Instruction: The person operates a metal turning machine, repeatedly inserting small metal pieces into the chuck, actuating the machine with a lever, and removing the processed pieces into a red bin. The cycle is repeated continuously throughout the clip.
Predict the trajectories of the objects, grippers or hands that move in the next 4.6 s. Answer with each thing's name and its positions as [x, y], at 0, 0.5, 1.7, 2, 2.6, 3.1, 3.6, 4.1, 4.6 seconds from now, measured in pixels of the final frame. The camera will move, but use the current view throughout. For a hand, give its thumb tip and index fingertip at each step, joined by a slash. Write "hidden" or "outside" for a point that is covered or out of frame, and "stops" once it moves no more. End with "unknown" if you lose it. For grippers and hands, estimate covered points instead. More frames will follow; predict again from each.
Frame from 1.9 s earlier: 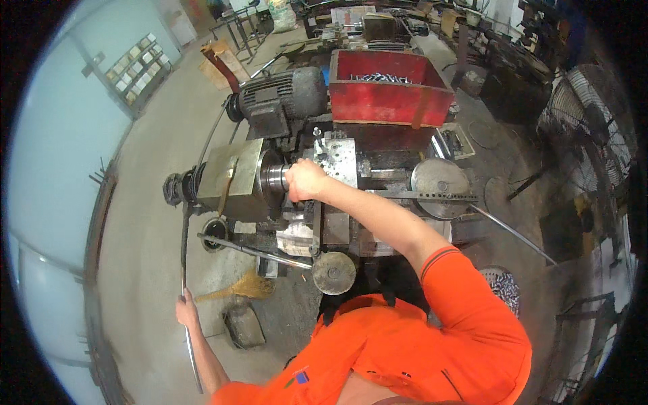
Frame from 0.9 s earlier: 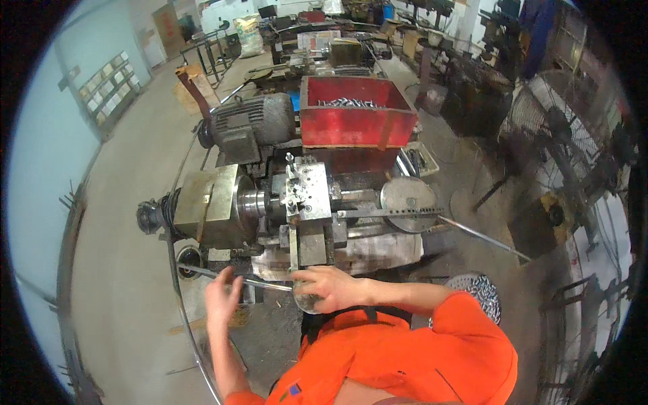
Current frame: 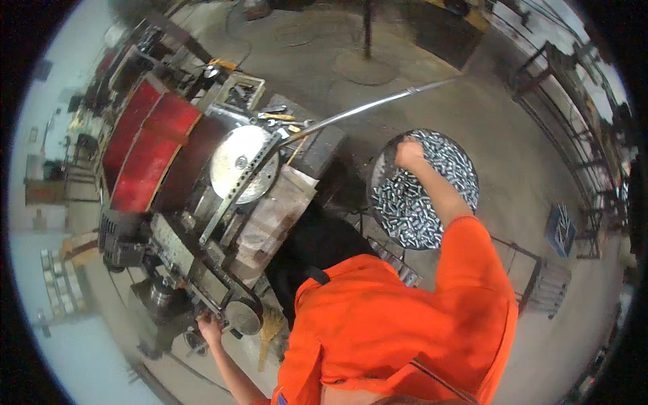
long curved steel clamp lever: [192, 373] [192, 373] [192, 373] [221, 383] [212, 394] stops
steel feed lever on large disc: [373, 105] [373, 105] [373, 105] [373, 105] [373, 105] [373, 105] [363, 106] [357, 168] [327, 201]
sliding steel tool block: [174, 246] [174, 246] [174, 246] [174, 246] [174, 246] [174, 246] [174, 246] [170, 256] [163, 263]
small metal piece: [399, 145] [376, 168] [170, 277] [175, 271] [173, 267] [174, 274] stops
left hand: [212, 315]/[210, 311] [220, 312]/[219, 309] [199, 361]/[190, 358] [240, 383]/[239, 385] [231, 401]/[229, 403] [237, 340]/[235, 342] [240, 334]/[235, 334] [203, 340]/[206, 338] [202, 340]/[205, 338]
right hand: [399, 157]/[403, 151] [375, 177]/[369, 168] [186, 283]/[180, 277] [179, 275]/[179, 270] [177, 274]/[177, 269] [194, 269]/[177, 264] [367, 111]/[355, 92] [398, 185]/[403, 175] [376, 224]/[376, 218]

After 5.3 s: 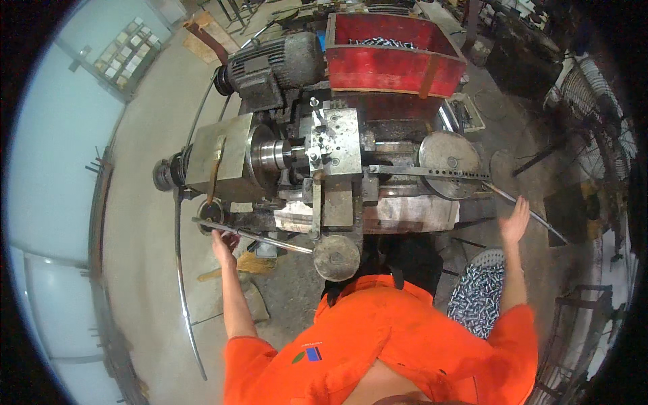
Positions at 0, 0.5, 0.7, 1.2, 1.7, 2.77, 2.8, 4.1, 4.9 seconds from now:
long curved steel clamp lever: [179, 275] [179, 275] [179, 275] [179, 275] [167, 260] [193, 267] stops
left hand: [223, 229]/[232, 232] [274, 243]/[266, 250] [268, 248]/[258, 249] [202, 247]/[196, 242] [173, 265]/[170, 273] [207, 278]/[197, 280] [207, 277]/[196, 278] [278, 219]/[275, 218] [282, 216]/[279, 215]
right hand: [505, 215]/[521, 196] [461, 253]/[464, 241] [462, 239]/[464, 225] [317, 161]/[311, 147] [295, 168]/[299, 159] [376, 152]/[362, 129] [387, 161]/[374, 138] [484, 264]/[488, 262] [484, 255]/[491, 254]

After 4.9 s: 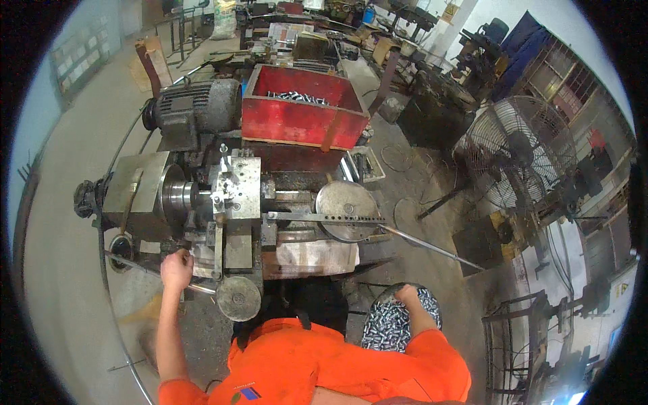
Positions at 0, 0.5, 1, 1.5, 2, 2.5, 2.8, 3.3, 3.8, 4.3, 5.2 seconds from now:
long curved steel clamp lever: [107, 304] [107, 304] [107, 304] [107, 304] [105, 299] [109, 297] [105, 287] [83, 291] [91, 297] stops
steel feed lever on large disc: [433, 247] [433, 247] [433, 247] [433, 247] [433, 247] [433, 247] [433, 247] [433, 247] [433, 247] [434, 248] [373, 282]
small metal piece: hidden [395, 292] [280, 264] [255, 262] [236, 213] [197, 193] [191, 196] [202, 198] stops
left hand: [190, 258]/[187, 257] [193, 260]/[189, 256] [257, 254]/[263, 262] [252, 265]/[249, 270] [107, 296]/[107, 287] [129, 324]/[123, 319] [127, 326]/[118, 323] [86, 318]/[85, 318] [174, 293]/[166, 288] [138, 278]/[136, 276] [132, 255]/[134, 259]
right hand: [395, 293]/[402, 291] [398, 291]/[405, 290] [305, 290]/[288, 271] [267, 290]/[254, 275] [236, 225]/[228, 216] [206, 208]/[206, 200] [204, 213]/[204, 204] [210, 209]/[211, 204] [300, 233]/[294, 217] [428, 253]/[431, 247] [374, 318]/[376, 317]

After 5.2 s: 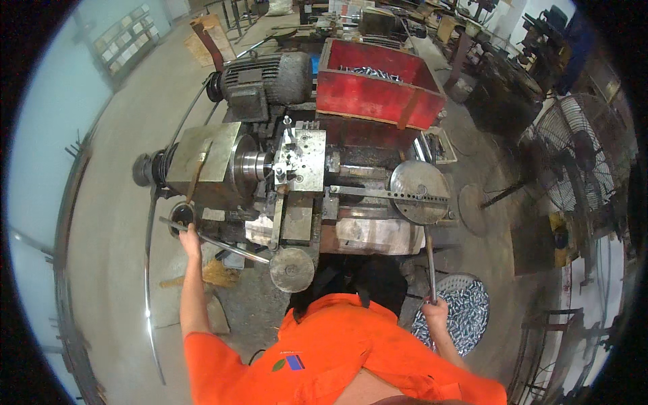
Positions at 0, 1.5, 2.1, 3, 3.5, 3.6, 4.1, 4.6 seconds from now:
long curved steel clamp lever: [147, 268] [147, 268] [146, 268] [159, 266] [177, 245] stops
steel feed lever on large disc: [431, 268] [490, 244] stops
left hand: [191, 222]/[192, 226] [233, 260]/[224, 256] [153, 278]/[144, 275] [174, 282]/[166, 282] [236, 233]/[232, 225] [239, 234]/[236, 229] [234, 224]/[230, 226] [238, 229]/[237, 228]
right hand: [426, 305]/[427, 304] [407, 235]/[406, 221] [271, 180]/[276, 172] [313, 137]/[316, 126] [370, 262]/[370, 242] [398, 282]/[402, 268] [446, 294]/[449, 293] [444, 285]/[447, 281]

